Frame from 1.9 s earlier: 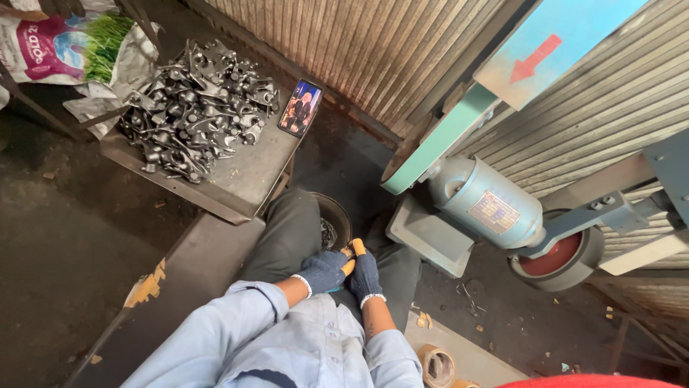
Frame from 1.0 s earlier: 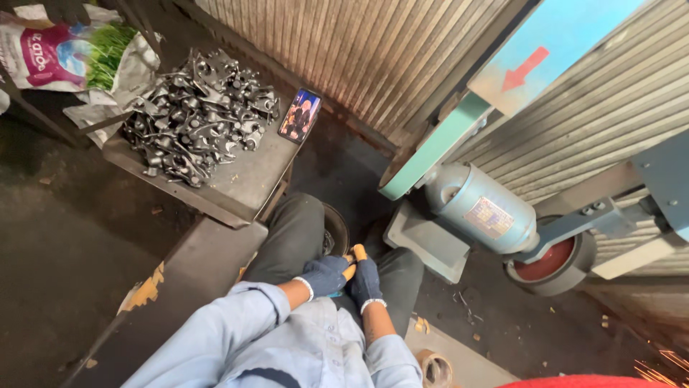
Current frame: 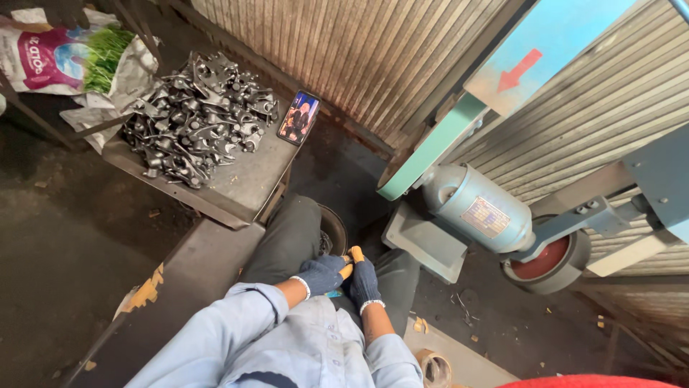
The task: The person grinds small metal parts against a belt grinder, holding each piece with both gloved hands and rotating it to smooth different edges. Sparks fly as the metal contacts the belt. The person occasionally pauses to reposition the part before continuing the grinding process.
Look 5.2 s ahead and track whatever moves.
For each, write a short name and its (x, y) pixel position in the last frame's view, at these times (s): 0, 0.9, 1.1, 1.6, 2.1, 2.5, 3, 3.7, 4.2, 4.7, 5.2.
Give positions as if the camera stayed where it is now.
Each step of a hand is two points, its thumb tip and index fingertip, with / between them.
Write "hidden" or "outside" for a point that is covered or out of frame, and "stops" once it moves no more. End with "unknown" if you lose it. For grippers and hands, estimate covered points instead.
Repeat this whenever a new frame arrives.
small forked metal part: (349, 258) (349, 262) (348, 260) (345, 258) (344, 254) (350, 254) (364, 212) (385, 224) (388, 225) (378, 233) (375, 215)
left hand: (351, 266)/(349, 262) (351, 272)/(349, 269) (350, 269)/(349, 263) (348, 267)/(346, 262) (345, 259)/(340, 262) (342, 264)/(348, 262) (368, 226)/(367, 218) (370, 230)/(370, 226) (381, 229)/(377, 228) (369, 241)/(364, 236) (369, 227)/(371, 222)
right hand: (355, 244)/(344, 249) (356, 249)/(345, 254) (353, 246)/(344, 250) (352, 246)/(342, 249) (353, 248)/(340, 252) (360, 256)/(350, 251) (371, 213)/(361, 210) (390, 226)/(382, 233) (395, 226)/(388, 230) (377, 234)/(390, 228) (377, 216)/(372, 218)

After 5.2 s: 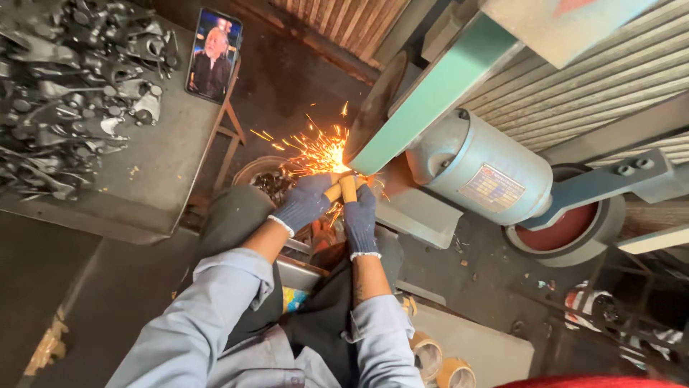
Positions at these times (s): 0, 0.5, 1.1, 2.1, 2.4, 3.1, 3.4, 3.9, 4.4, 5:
small forked metal part: (347, 177) (352, 175) (343, 171) (365, 184) (360, 195) (346, 179) (349, 186) (344, 226) (348, 178) (351, 204)
left hand: (340, 193)/(342, 184) (347, 187)/(344, 179) (333, 184)/(339, 177) (354, 194)/(355, 186) (351, 212)/(352, 191) (347, 197)/(350, 191) (349, 209)/(360, 198) (350, 256)/(354, 219) (349, 189)/(352, 192) (349, 227)/(361, 204)
right hand: (348, 180)/(343, 180) (360, 180)/(343, 172) (347, 180)/(344, 178) (372, 193)/(364, 187) (354, 207)/(354, 197) (339, 190)/(336, 190) (329, 219)/(333, 200) (351, 230)/(333, 218) (339, 185)/(337, 188) (334, 226)/(343, 206)

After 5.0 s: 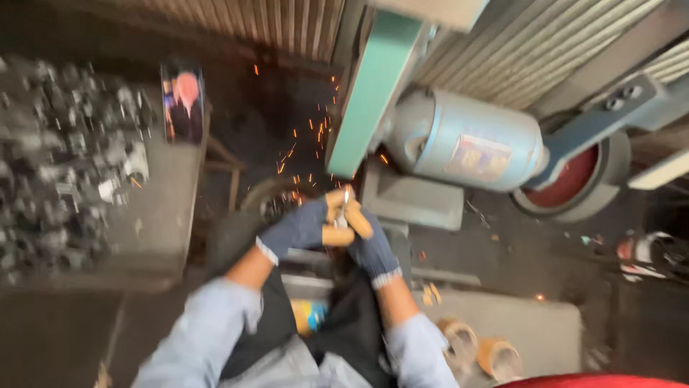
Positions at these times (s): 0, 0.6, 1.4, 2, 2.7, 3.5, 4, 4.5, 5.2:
small forked metal part: (344, 208) (356, 181) hidden hidden hidden hidden hidden hidden hidden
small forked metal part: (136, 165) (136, 165) (141, 145) (328, 230) (339, 181) (356, 184) (348, 192) (338, 183) (341, 181)
left hand: (345, 230)/(354, 205) (347, 196)/(343, 190) (150, 154)/(143, 143) (328, 232)/(327, 225) (337, 184)/(339, 179) (345, 198)/(347, 188) (339, 206)/(341, 194) (335, 198)/(333, 194) (343, 196)/(351, 192)
right hand: (335, 233)/(338, 211) (360, 189)/(353, 188) (294, 246)/(299, 227) (339, 213)/(330, 224) (349, 185)/(342, 184) (367, 190)/(360, 193) (346, 198)/(351, 185) (346, 188)/(344, 186) (339, 184)/(342, 183)

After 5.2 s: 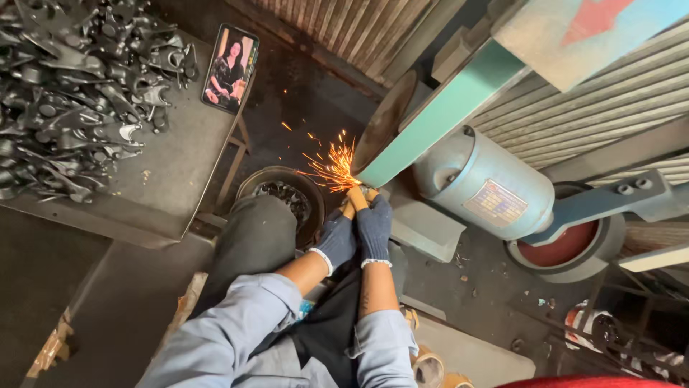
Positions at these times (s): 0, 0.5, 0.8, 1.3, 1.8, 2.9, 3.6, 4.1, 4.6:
small forked metal part: (358, 189) (355, 186) (364, 191) (372, 195) (353, 216) (356, 224) (356, 192) (357, 208) (345, 185)
left hand: (352, 203)/(361, 201) (341, 196)/(348, 184) (361, 196)/(358, 190) (374, 201)/(368, 201) (342, 246)/(351, 209) (358, 237)/(356, 205) (353, 197)/(353, 205) (357, 213)/(365, 211) (342, 189)/(340, 185)
right hand: (353, 191)/(354, 190) (363, 194)/(356, 190) (373, 198)/(366, 193) (381, 204)/(373, 199) (346, 227)/(352, 219) (350, 230)/(350, 218) (348, 204)/(347, 197) (341, 220)/(352, 203) (349, 192)/(342, 195)

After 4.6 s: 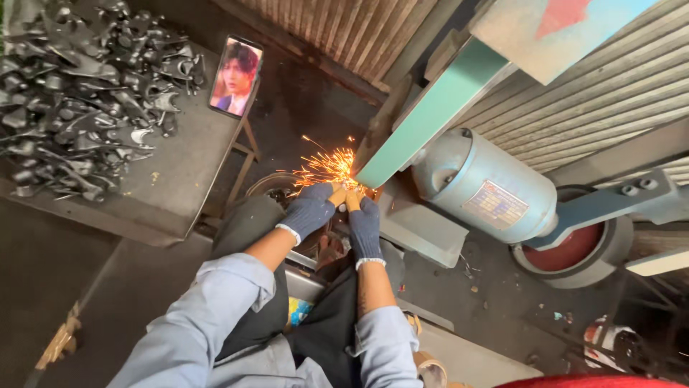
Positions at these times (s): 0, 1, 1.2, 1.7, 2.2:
small forked metal part: (167, 110) (179, 128) (225, 173) (341, 232) (355, 191)
left hand: (343, 192)/(342, 189) (189, 146)/(189, 145) (244, 181)/(242, 163) (337, 232)/(331, 228) (349, 202)/(357, 201)
right hand: (351, 196)/(344, 200) (307, 232)/(311, 220) (278, 238)/(296, 203) (349, 231)/(340, 231) (357, 200)/(351, 201)

